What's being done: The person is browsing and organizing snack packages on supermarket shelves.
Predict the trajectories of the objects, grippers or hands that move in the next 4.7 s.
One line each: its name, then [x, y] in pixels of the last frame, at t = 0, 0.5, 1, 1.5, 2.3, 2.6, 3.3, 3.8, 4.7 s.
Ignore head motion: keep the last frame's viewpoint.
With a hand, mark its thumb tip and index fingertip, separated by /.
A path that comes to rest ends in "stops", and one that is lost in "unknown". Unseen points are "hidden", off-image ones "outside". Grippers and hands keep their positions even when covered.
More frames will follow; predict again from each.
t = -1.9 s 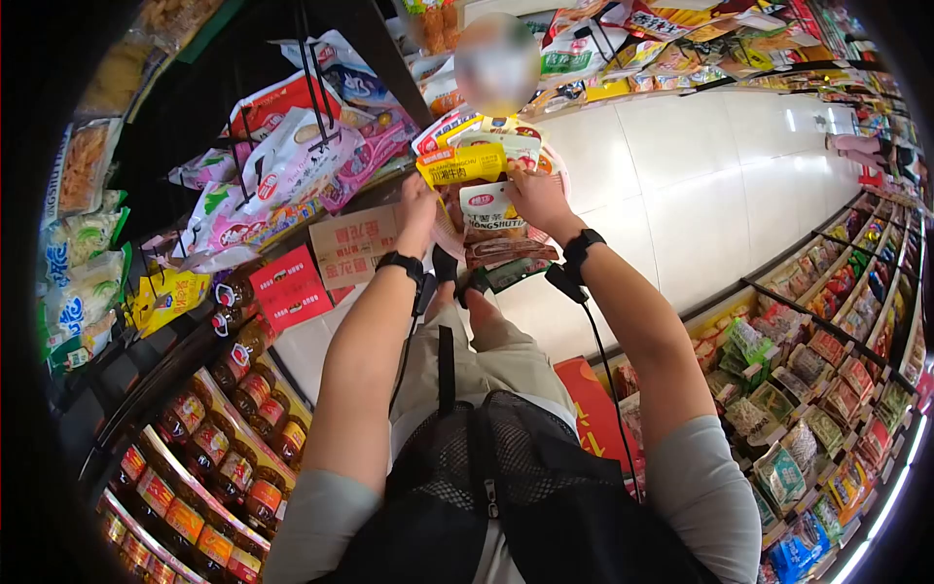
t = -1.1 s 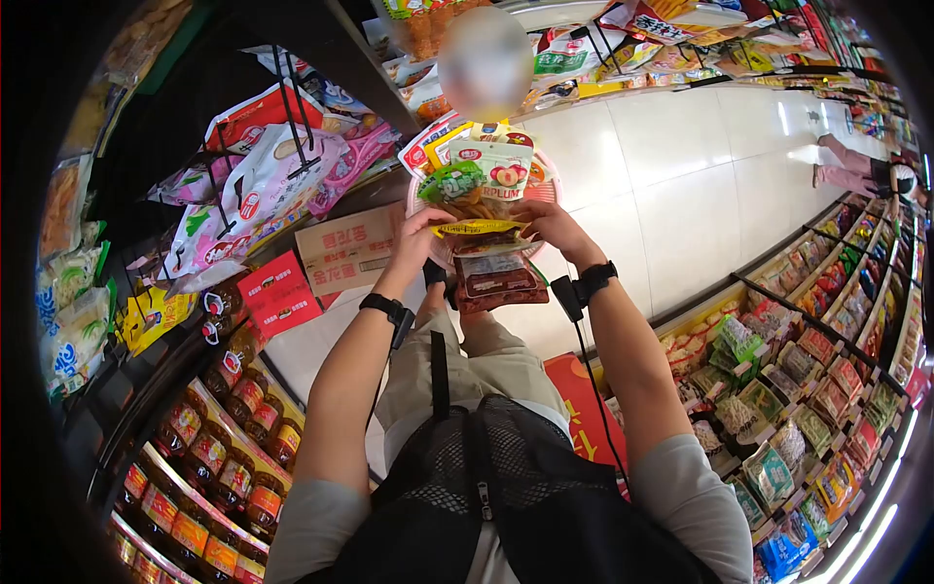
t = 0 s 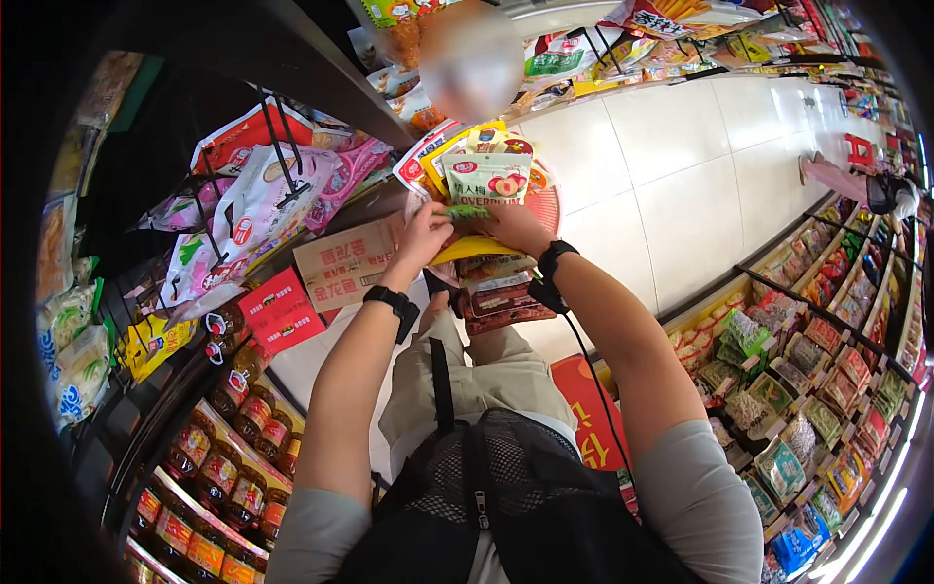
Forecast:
green chicken feet snack packet: [468, 218] [455, 245] [623, 495] [774, 413] [860, 358] [897, 292] [903, 207] [906, 195] [902, 165]
left hand: [449, 227]/[444, 211] [434, 238]/[417, 213] [531, 362]/[548, 312] [692, 356]/[687, 326] [824, 318]/[818, 304] [862, 262]/[857, 251] [873, 188]/[870, 186] [883, 179]/[881, 177] [885, 157]/[883, 157]
right hand: [484, 224]/[490, 216] [504, 237]/[503, 235] [644, 342]/[621, 324] [714, 347]/[709, 331] [817, 330]/[815, 319] [856, 279]/[852, 271] [873, 210]/[869, 206] [884, 196]/[882, 196] [886, 170]/[885, 169]

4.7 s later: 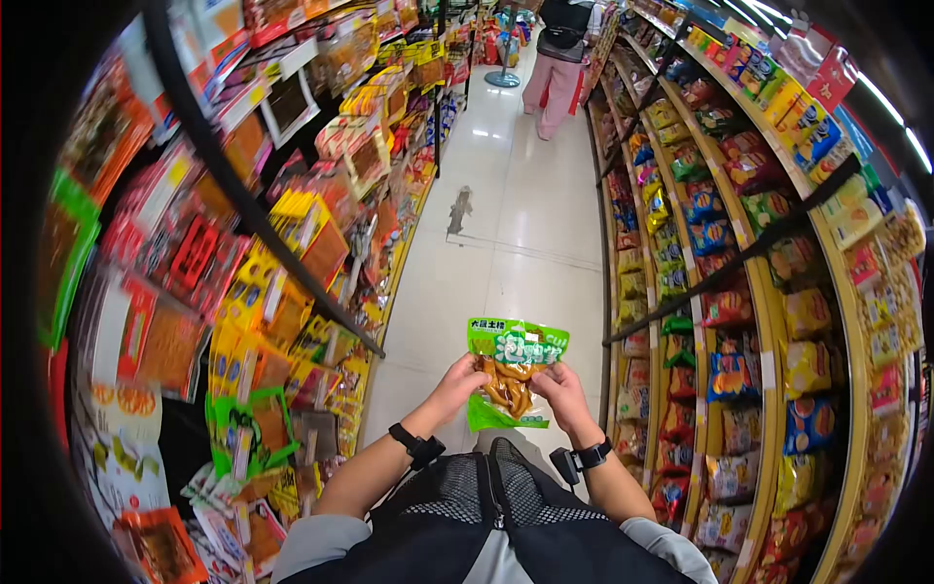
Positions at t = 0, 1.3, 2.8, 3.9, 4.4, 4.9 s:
green chicken feet snack packet: [512, 374] [519, 68] outside outside outside outside
left hand: [488, 377]/[495, 361] [508, 75]/[510, 75] outside outside outside outside
right hand: [537, 375]/[534, 372] [530, 70]/[531, 71] outside outside outside outside

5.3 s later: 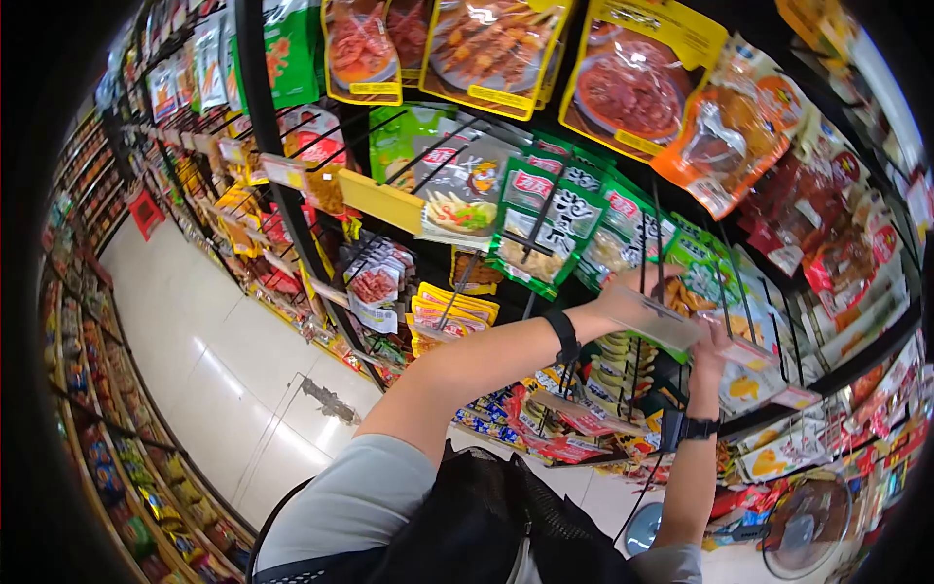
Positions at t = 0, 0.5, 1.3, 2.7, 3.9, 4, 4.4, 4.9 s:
green chicken feet snack packet: [686, 289] [664, 280] hidden hidden hidden hidden hidden hidden
clear spicy strip packet with red and black top: hidden hidden hidden [204, 138] [197, 154] [192, 157] [168, 172] [164, 193]
left hand: [666, 302]/[678, 274] [513, 331]/[521, 325] [194, 295]/[199, 297] [203, 144]/[204, 138] [187, 158]/[187, 161] [182, 162]/[182, 164] [157, 176]/[158, 178] [152, 203]/[153, 204]
right hand: [702, 324]/[701, 317] [652, 366]/[654, 356] [228, 273]/[231, 273] [202, 161]/[211, 154] [196, 161]/[202, 160] [192, 164]/[198, 163] [171, 176]/[176, 176] [166, 197]/[170, 196]

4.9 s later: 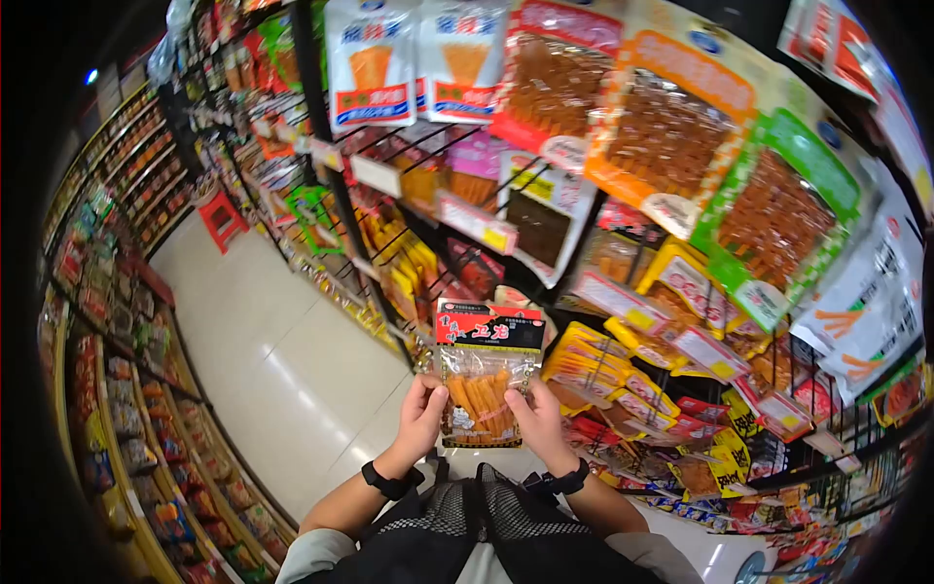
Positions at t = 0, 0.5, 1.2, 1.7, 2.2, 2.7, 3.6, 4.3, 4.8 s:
clear spicy strip packet with red and black top: [486, 374] [298, 332] [203, 279] [181, 246] [171, 220] [172, 198] [179, 183] [191, 164] [199, 169]
left hand: [443, 391]/[443, 393] [272, 346]/[276, 350] [183, 286]/[190, 287] [173, 250]/[173, 253] [163, 223]/[163, 225] [168, 202]/[167, 203] [174, 185]/[173, 186] [186, 166]/[184, 166] [193, 171]/[193, 173]
right hand: [509, 394]/[509, 383] [305, 328]/[307, 323] [215, 261]/[213, 263] [186, 237]/[185, 238] [174, 214]/[175, 214] [175, 190]/[178, 190] [179, 180]/[182, 181] [192, 162]/[193, 161] [201, 165]/[202, 166]

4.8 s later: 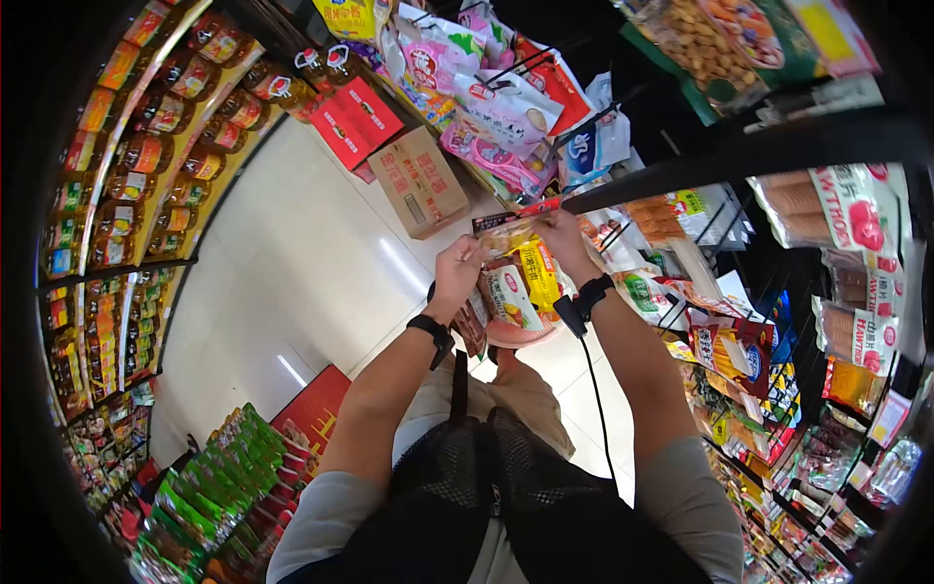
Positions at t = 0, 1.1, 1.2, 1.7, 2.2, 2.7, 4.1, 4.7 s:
clear spicy strip packet with red and black top: [512, 232] [499, 233] [491, 242] [486, 240] stops
orange and white duck leg packet: hidden hidden hidden hidden hidden [569, 277] [571, 301] [605, 386]
white dried plum packet: hidden hidden hidden [565, 238] [563, 259] [550, 287] [546, 318] hidden
left hand: [485, 248]/[480, 252] [476, 248]/[476, 246] [472, 261]/[471, 259] [461, 266]/[458, 265] [542, 250]/[547, 242] [537, 257]/[544, 257] [557, 289]/[570, 279] [595, 372]/[604, 360]
right hand: [531, 225]/[531, 218] [523, 226]/[520, 216] [521, 232]/[518, 221] [534, 238]/[535, 229] [567, 292]/[573, 292] [545, 302]/[548, 299] [556, 329]/[561, 325] [628, 410]/[625, 408]

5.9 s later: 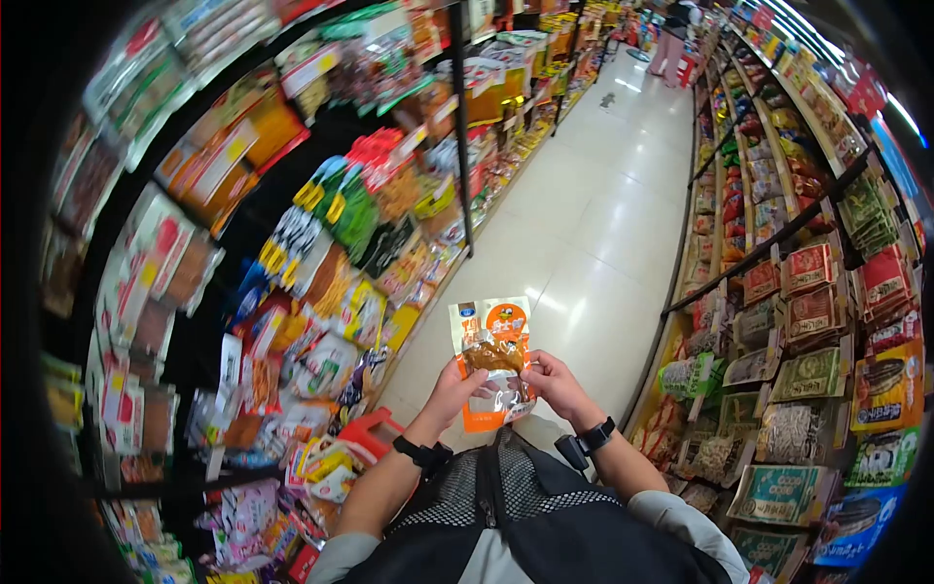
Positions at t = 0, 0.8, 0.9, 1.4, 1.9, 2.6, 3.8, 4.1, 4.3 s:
orange and white duck leg packet: [493, 364] [600, 168] [602, 142] [619, 99] [637, 63] [639, 37] [624, 7] [629, 3] [633, 4]
left hand: [485, 372]/[488, 360] [595, 163]/[596, 162] [597, 138]/[598, 137] [613, 95]/[615, 96] [635, 56]/[634, 58] [637, 33]/[637, 34] [625, 4]/[623, 4] [630, 0]/[629, 1] [634, 2]/[632, 3]
right hand: [524, 372]/[518, 365] [617, 174]/[613, 170] [618, 147]/[616, 145] [629, 102]/[629, 101] [644, 66]/[644, 65] [645, 38]/[645, 38] [630, 6]/[627, 6] [635, 3]/[632, 3] [638, 4]/[636, 3]

